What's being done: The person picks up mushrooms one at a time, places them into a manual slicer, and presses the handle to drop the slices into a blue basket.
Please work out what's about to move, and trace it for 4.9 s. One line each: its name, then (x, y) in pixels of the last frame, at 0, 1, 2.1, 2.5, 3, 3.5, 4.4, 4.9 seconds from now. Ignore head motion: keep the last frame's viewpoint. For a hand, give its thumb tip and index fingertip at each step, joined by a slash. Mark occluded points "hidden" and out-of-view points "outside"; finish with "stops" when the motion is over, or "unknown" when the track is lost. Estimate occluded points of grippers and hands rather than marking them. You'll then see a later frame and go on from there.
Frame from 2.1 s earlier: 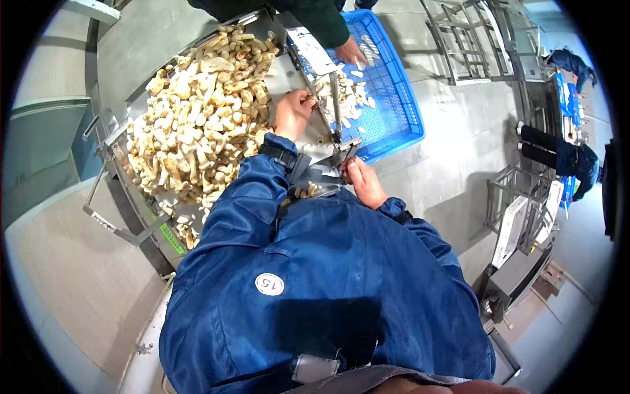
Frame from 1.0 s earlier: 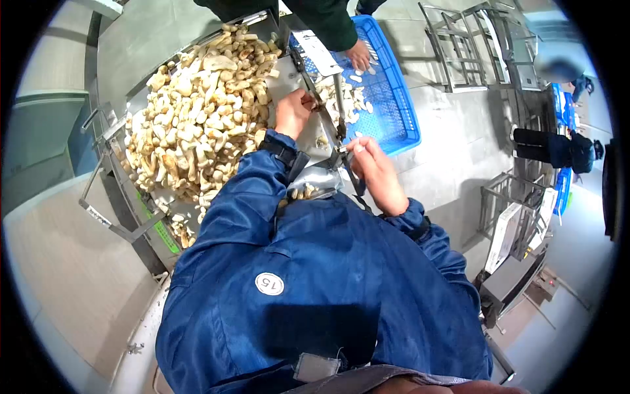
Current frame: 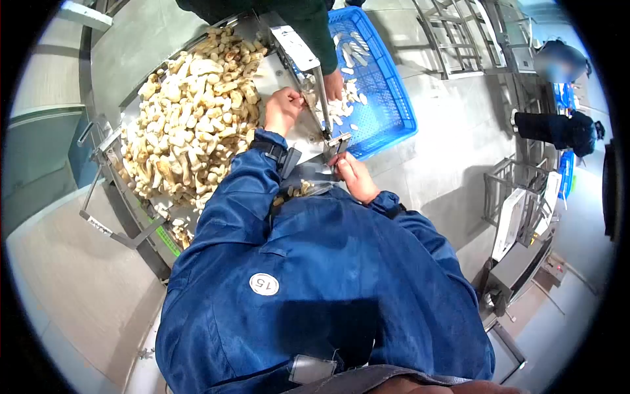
small pale mushroom piece: (301, 98) (298, 123) hidden hidden hidden hidden hidden hidden
stubby tan-capped mushroom: hidden hidden hidden (248, 61) (285, 108) (288, 107) (298, 102) (299, 110)
left hand: (301, 99)/(298, 98) (295, 116)/(296, 114) (249, 91)/(244, 86) (252, 75)/(256, 66) (281, 116)/(279, 100) (286, 109)/(289, 101) (299, 118)/(298, 107) (299, 116)/(289, 104)
right hand: (340, 160)/(332, 164) (341, 160)/(333, 164) (341, 159)/(332, 165) (342, 159)/(334, 164) (342, 159)/(334, 165) (342, 158)/(333, 165) (344, 157)/(334, 164) (347, 144)/(337, 153)

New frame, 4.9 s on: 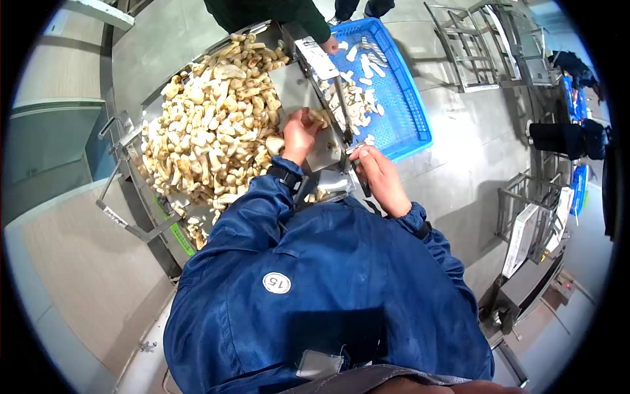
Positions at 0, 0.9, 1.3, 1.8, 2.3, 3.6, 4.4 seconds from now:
left hand: (318, 125)/(308, 112) (312, 115)/(308, 111) (316, 111)/(309, 109) (315, 114)/(309, 109) (316, 107)/(312, 106) stops
right hand: (363, 152)/(353, 161) (359, 162)/(350, 169) (366, 153)/(355, 162) (356, 166)/(347, 176) (362, 163)/(351, 168) (361, 156)/(354, 162) (358, 166)/(353, 176)

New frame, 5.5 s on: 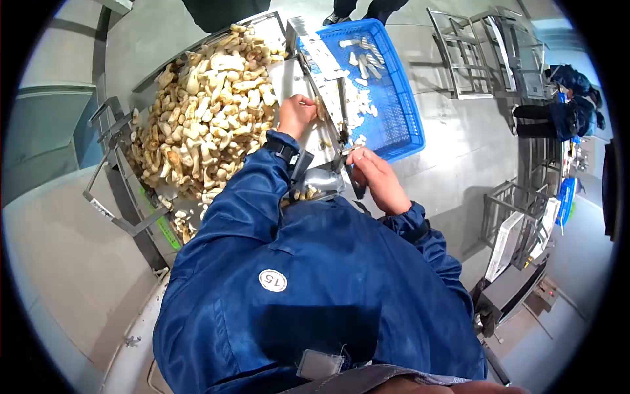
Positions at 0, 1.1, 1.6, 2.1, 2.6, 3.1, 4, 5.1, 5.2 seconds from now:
metal slicer lever handle: (353, 172) (346, 158) (346, 158) (344, 159) (347, 162) (353, 173) stops
stubby tan-capped mushroom: (319, 109) (347, 107) (350, 106) hidden hidden hidden hidden hidden hidden
left hand: (314, 107)/(312, 107) (356, 97)/(356, 93) (353, 105)/(357, 103) (287, 102)/(290, 102) (262, 152)/(258, 147) (290, 178)/(278, 177) (293, 174)/(280, 172) (188, 166)/(171, 148) (204, 159)/(191, 136)
right hand: (357, 156)/(350, 165) (352, 169)/(343, 173) (352, 170)/(344, 175) (350, 170)/(341, 174) (348, 170)/(340, 176) (379, 132)/(377, 135) (360, 129)/(355, 122) (355, 175)/(354, 169) (354, 174)/(354, 168)

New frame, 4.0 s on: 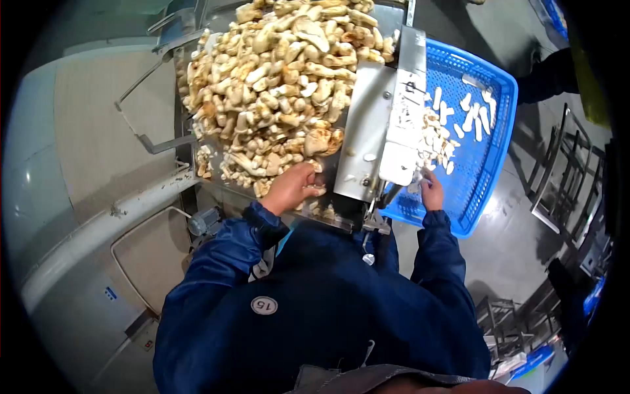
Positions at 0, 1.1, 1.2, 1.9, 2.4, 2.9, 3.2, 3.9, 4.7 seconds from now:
long white mushroom: (246, 164) (246, 164) (246, 164) (246, 164) (253, 171) (216, 148) (225, 150) (388, 126) (385, 134)
left hand: (318, 192)/(307, 182) (213, 133)/(201, 107) (233, 133)/(227, 104) (215, 123)/(214, 102) (240, 177)/(239, 166) (198, 163)/(210, 149) (197, 155)/(218, 157) (386, 149)/(381, 124) (380, 150)/(381, 119)
right hand: (422, 179)/(424, 168) (361, 252)/(368, 242) (362, 250)/(369, 241) (361, 249)/(371, 241) (358, 246)/(368, 240) (355, 248)/(368, 241) (356, 249)/(368, 242) (361, 255)/(368, 246) (364, 263)/(372, 253)

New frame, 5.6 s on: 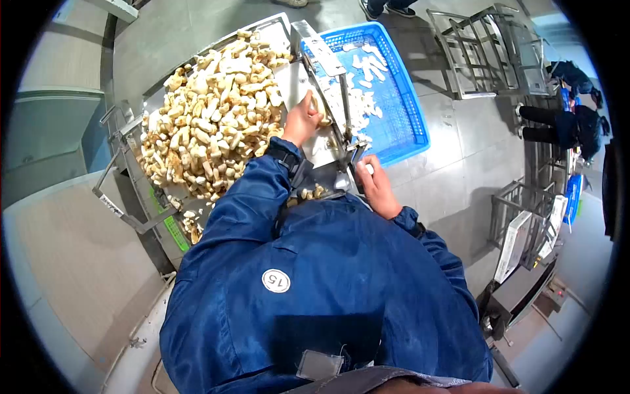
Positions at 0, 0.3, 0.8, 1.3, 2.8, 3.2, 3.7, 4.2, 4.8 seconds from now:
left hand: (321, 115)/(308, 90) (320, 117)/(309, 93) (324, 115)/(311, 93) (326, 115)/(312, 92) (316, 118)/(312, 100) (326, 118)/(318, 102) (323, 122)/(316, 100) (325, 120)/(319, 107) (320, 122)/(317, 99)
right hand: (359, 165)/(359, 168) (356, 171)/(357, 174) (358, 171)/(355, 174) (358, 170)/(356, 177) (369, 153)/(361, 161) (364, 164)/(359, 175) (365, 161)/(360, 170) stops

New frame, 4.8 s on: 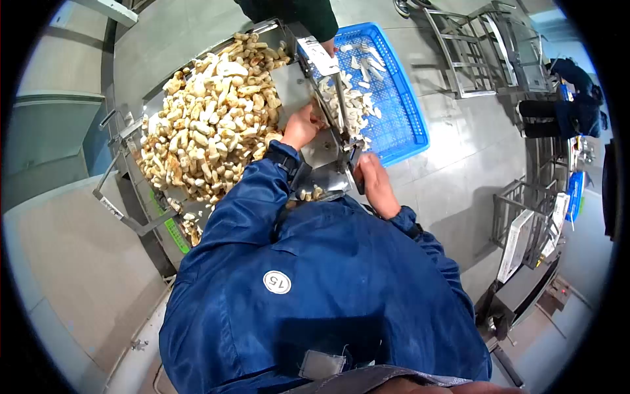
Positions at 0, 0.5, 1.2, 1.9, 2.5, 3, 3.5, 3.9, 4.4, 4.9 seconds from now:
long white mushroom: (319, 110) (319, 110) (321, 108) (340, 103) hidden hidden hidden hidden hidden hidden
thick curved cream mushroom: (232, 69) (232, 69) (232, 69) (232, 69) (232, 69) (232, 69) (231, 57) (238, 84) (281, 102) (319, 104)
left hand: (317, 123)/(314, 100) (319, 123)/(315, 100) (333, 119)/(315, 103) (350, 107)/(355, 100) (323, 129)/(329, 117) (219, 90)/(225, 79) (225, 62)/(222, 56) (223, 89)/(243, 73) (282, 113)/(282, 106) (321, 112)/(311, 95)
right hand: (364, 157)/(360, 171) (365, 156)/(359, 168) (357, 171)/(354, 179) (358, 172)/(354, 180) (359, 168)/(353, 180) stops

